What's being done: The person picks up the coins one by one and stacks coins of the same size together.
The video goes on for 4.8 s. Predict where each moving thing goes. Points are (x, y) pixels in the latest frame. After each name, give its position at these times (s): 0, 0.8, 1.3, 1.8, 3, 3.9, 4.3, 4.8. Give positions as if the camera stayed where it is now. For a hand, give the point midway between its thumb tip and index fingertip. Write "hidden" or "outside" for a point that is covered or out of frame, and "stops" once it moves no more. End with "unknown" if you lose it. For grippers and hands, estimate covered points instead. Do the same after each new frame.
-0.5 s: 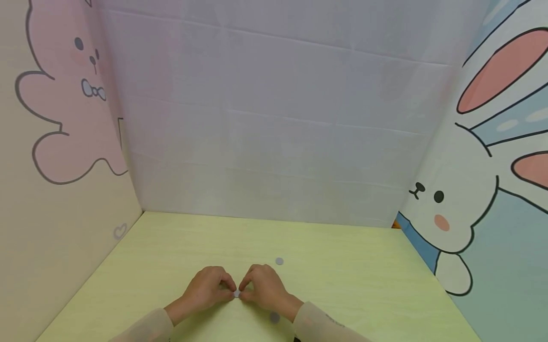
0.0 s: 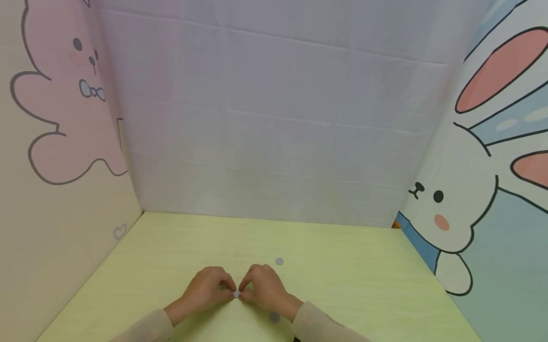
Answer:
large silver coin: (275, 318) (275, 318) (275, 318) (275, 318) (275, 319) (275, 305) (273, 298) (269, 294)
right hand: (237, 295) (237, 296) (238, 295) (258, 298) (273, 318) (273, 305) (271, 299) (268, 294)

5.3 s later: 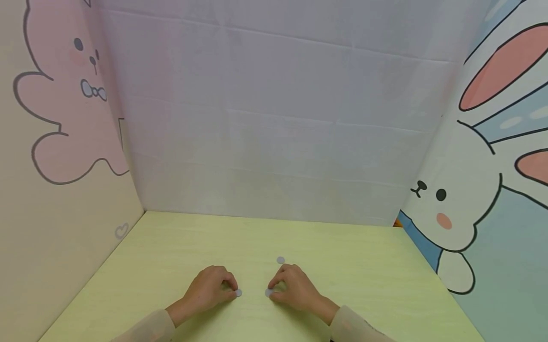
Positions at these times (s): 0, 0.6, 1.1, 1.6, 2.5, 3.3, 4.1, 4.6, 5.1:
left hand: (237, 294) (237, 295) (239, 293) (249, 293) (266, 296) stops
right hand: (268, 293) (269, 294) (270, 294) (270, 293) (271, 294) (271, 293) (282, 265) stops

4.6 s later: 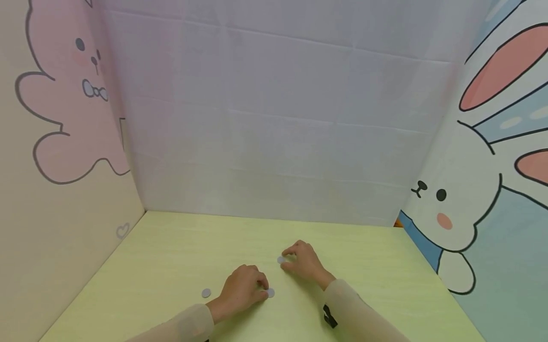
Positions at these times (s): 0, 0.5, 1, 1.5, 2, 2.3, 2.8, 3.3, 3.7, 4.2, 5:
large silver coin: (281, 259) (281, 260) (281, 260) (282, 262) (284, 271) (283, 278) (277, 288) (272, 291) stops
right hand: (281, 261) (281, 262) (280, 261) (282, 263) (284, 271) (282, 278) (277, 289) (273, 291) stops

